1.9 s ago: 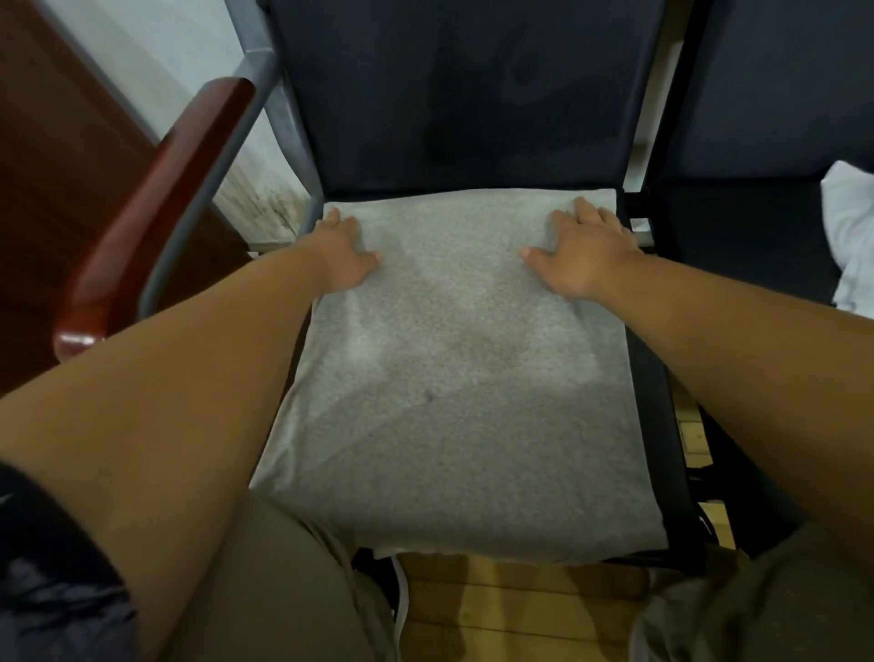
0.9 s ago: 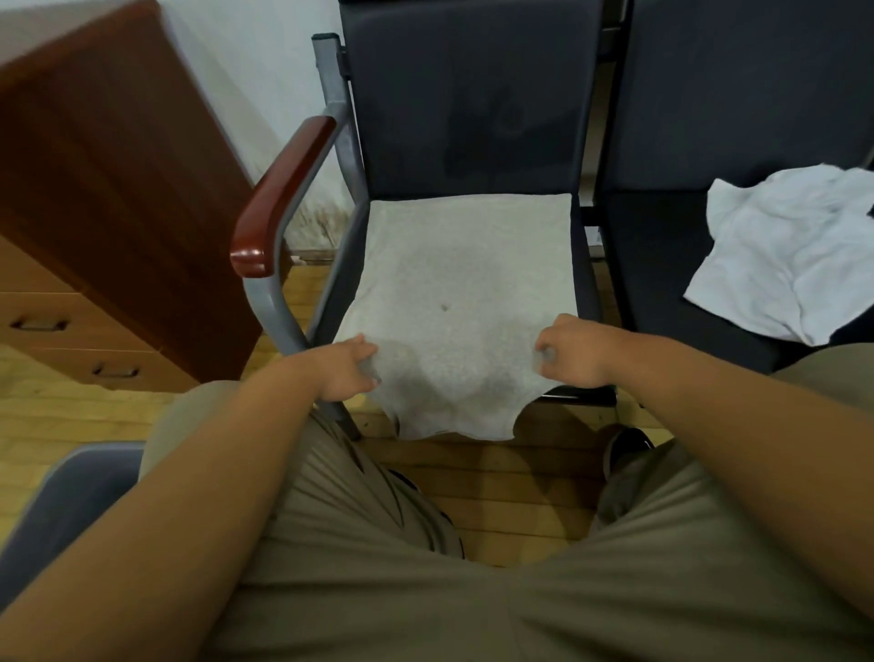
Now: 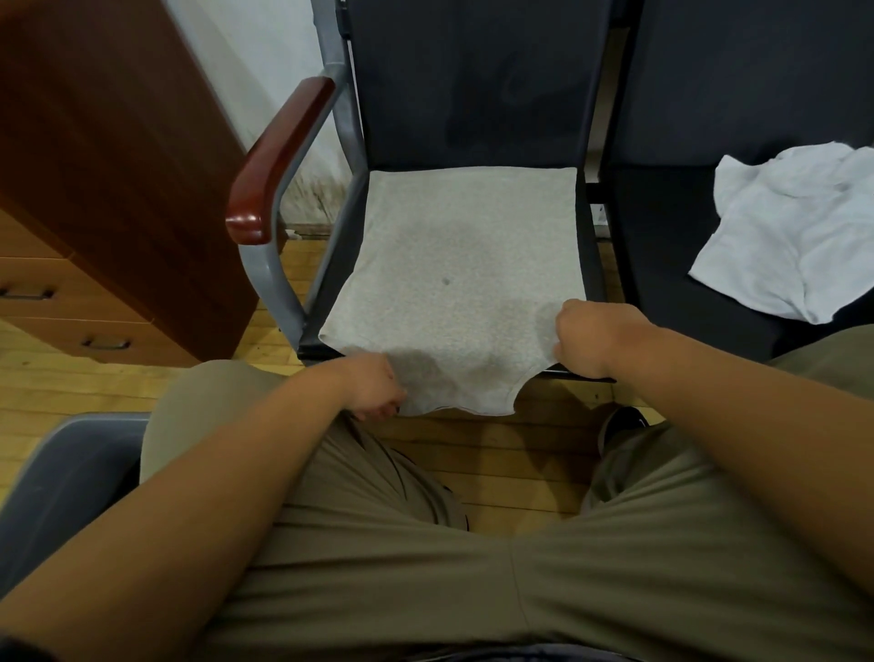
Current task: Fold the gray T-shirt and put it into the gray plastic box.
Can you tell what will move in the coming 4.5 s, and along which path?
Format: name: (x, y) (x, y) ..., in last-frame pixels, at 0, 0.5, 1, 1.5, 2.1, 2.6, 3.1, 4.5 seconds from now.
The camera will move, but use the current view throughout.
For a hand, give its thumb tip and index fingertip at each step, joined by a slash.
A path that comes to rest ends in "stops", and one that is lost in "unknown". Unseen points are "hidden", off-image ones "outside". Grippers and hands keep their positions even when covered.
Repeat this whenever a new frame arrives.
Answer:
gray sleeveless T-shirt: (462, 287) (463, 287) (464, 285) (464, 289) (465, 279) (474, 239) (476, 235) (474, 225)
left hand: (404, 394)/(396, 408) (415, 401)/(396, 408) (418, 398)/(395, 403) (414, 407)/(399, 403) (398, 348)/(386, 349) (424, 236)/(412, 237) (434, 251)/(417, 257) (442, 191)/(440, 198)
right hand: (565, 339)/(575, 345) (513, 412)/(525, 423) (499, 409)/(506, 408) (498, 431)/(508, 427) (518, 350)/(536, 360) (518, 235)/(522, 239) (519, 244)/(520, 244) (540, 200)/(534, 208)

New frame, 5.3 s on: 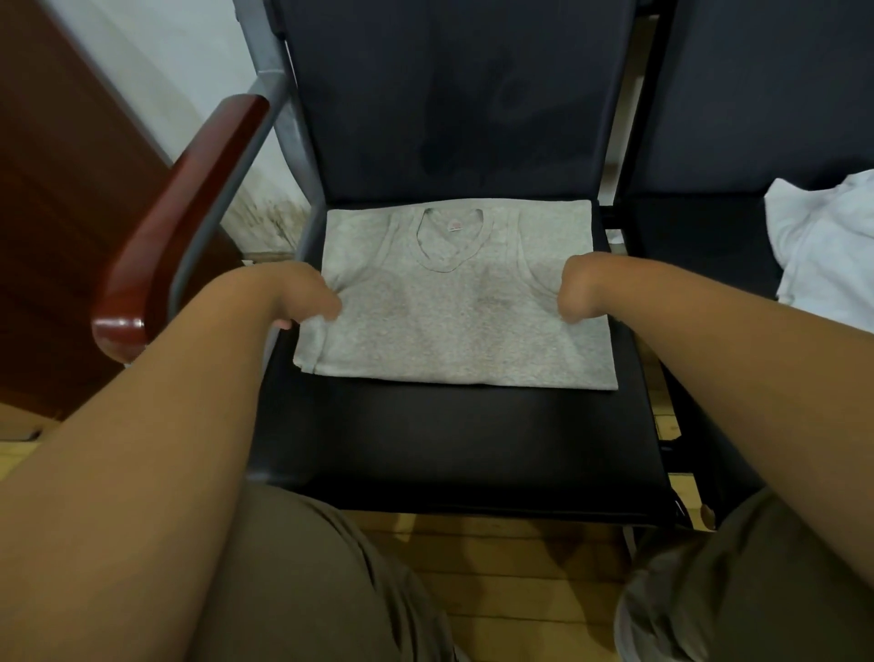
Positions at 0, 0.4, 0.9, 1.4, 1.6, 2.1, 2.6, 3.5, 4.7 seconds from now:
gray sleeveless T-shirt: (457, 300) (457, 299) (452, 298) (451, 297) (454, 296) (472, 331) (461, 323) (453, 350) (439, 351)
left hand: (333, 317)/(323, 309) (350, 329)/(345, 302) (343, 310)/(346, 281) (342, 310)/(335, 301) (375, 357)/(375, 347) (368, 405)/(362, 396) (317, 387)/(317, 367) (337, 341)/(319, 348) (338, 361)/(337, 358)
right hand: (577, 310)/(580, 295) (529, 294)/(536, 290) (488, 331)/(483, 319) (481, 335)/(488, 320) (471, 363)/(497, 326) (505, 418)/(529, 371) (450, 388)/(468, 382) (396, 328)/(413, 341) (338, 208)/(347, 202)

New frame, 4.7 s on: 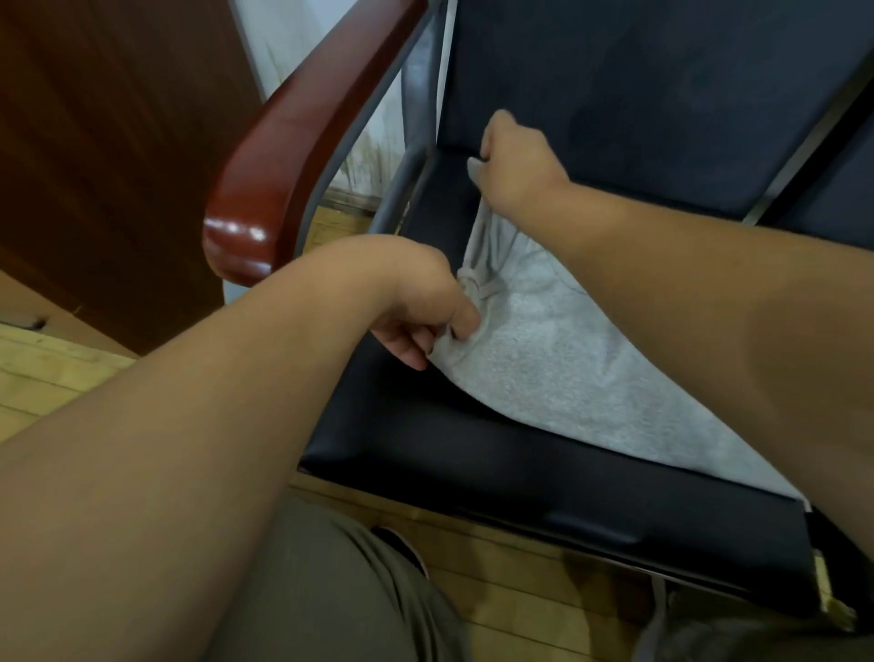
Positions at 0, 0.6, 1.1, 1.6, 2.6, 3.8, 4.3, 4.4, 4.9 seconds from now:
gray sleeveless T-shirt: (574, 355) (670, 352) (653, 301) (661, 317) (644, 331) (632, 334) (667, 299) (673, 295) (682, 290)
left hand: (462, 338)/(454, 333) (631, 395)/(608, 394) (742, 418)/(742, 420) (781, 478)/(817, 471) (629, 399)/(660, 399) (579, 450)/(594, 410) (646, 363)/(641, 352) (665, 341)/(660, 327) (631, 322)/(633, 339)
right hand: (481, 155)/(491, 150) (624, 207)/(610, 219) (782, 256)/(774, 278) (755, 277)/(742, 249) (664, 194)/(647, 179) (731, 438)/(686, 432) (676, 425)/(667, 328) (670, 389)/(684, 344) (710, 349)/(712, 352)

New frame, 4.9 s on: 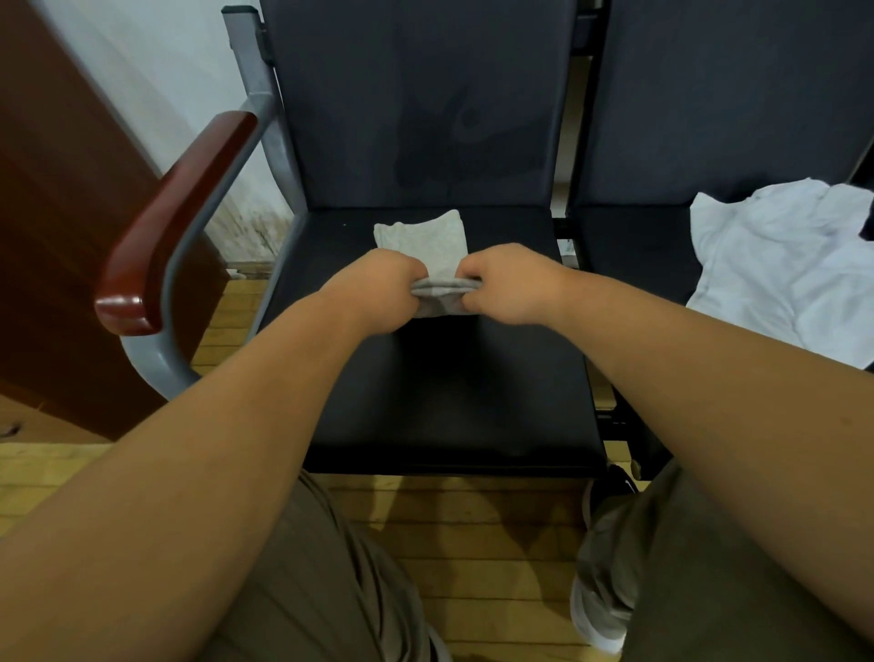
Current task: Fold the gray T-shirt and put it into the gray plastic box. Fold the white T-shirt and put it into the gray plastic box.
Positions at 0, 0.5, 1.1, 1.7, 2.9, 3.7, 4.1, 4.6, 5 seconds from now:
gray sleeveless T-shirt: (429, 266) (443, 371) (429, 346) (429, 357) (434, 333) (165, 458) (165, 598) (204, 635) (204, 635)
left hand: (411, 296)/(408, 306) (417, 383)/(431, 380) (403, 305)/(399, 304) (404, 325)/(391, 313) (415, 323)/(417, 284) (2, 546)/outside outside outside (63, 606)/(81, 601)
right hand: (460, 300)/(466, 302) (467, 373)/(462, 367) (444, 293)/(442, 285) (441, 308)/(440, 303) (472, 325)/(466, 286) (94, 451)/(73, 450) (77, 591)/(95, 592) (108, 584)/(136, 576) (98, 561)/(131, 562)

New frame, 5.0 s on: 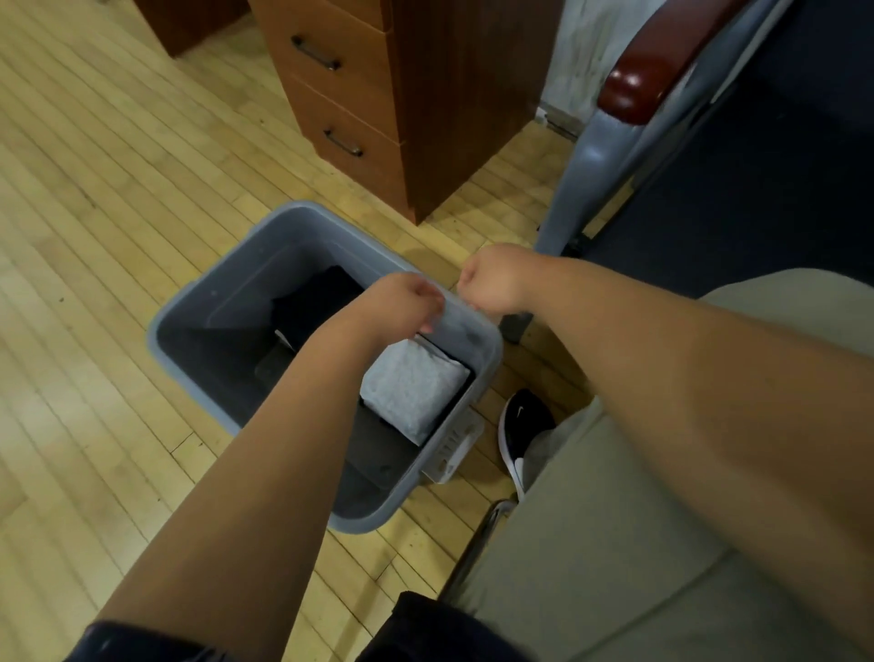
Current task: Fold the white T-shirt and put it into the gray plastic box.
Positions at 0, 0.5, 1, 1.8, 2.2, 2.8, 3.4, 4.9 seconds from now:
white sleeveless T-shirt: outside outside outside outside outside outside outside (816, 291)
left hand: (438, 303)/(442, 308) (688, 212)/(685, 227) outside outside outside outside outside outside
right hand: (472, 289)/(479, 306) (763, 181)/(747, 212) outside outside outside outside outside outside

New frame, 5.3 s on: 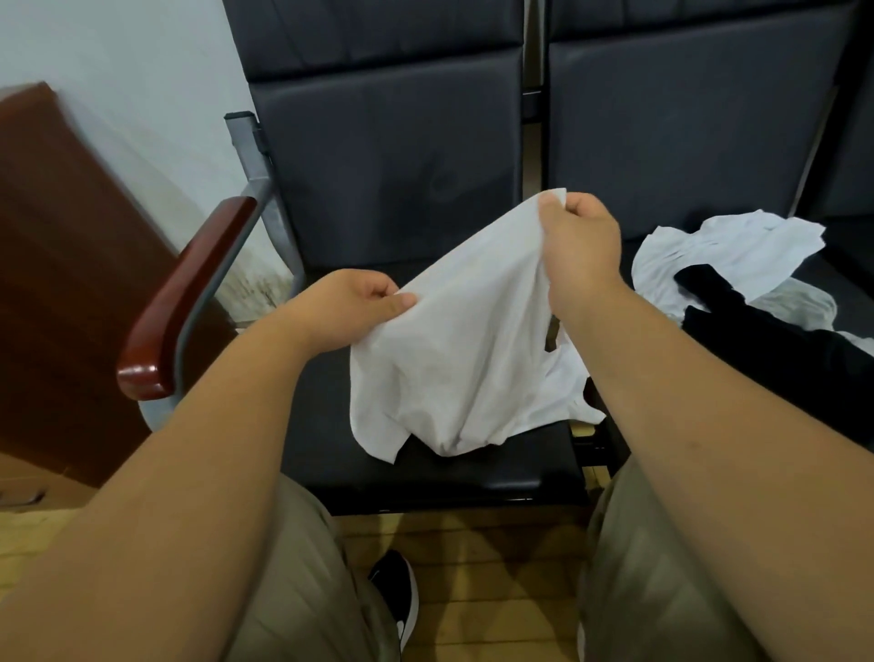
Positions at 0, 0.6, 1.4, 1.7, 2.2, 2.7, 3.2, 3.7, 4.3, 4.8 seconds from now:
white sleeveless T-shirt: (464, 348) (451, 356) (474, 347) (426, 435) (370, 477) (422, 399) (409, 421) (406, 398) (409, 407) (416, 387)
left hand: (416, 294)/(401, 318) (425, 234)/(440, 275) (396, 287)/(407, 300) (409, 372)/(412, 375) (360, 370)/(364, 375) (310, 297)/(298, 316) (299, 312)/(290, 329) (272, 267)/(265, 272) (300, 272)/(291, 274) (317, 260)/(299, 260)
right hand: (549, 200)/(540, 210) (435, 263)/(431, 258) (506, 302)/(514, 299) (446, 432)/(441, 430) (473, 338)/(466, 346) (570, 253)/(581, 288) (542, 261)/(533, 288) (557, 235)/(558, 267) (531, 245)/(517, 260) (520, 233)/(516, 252)

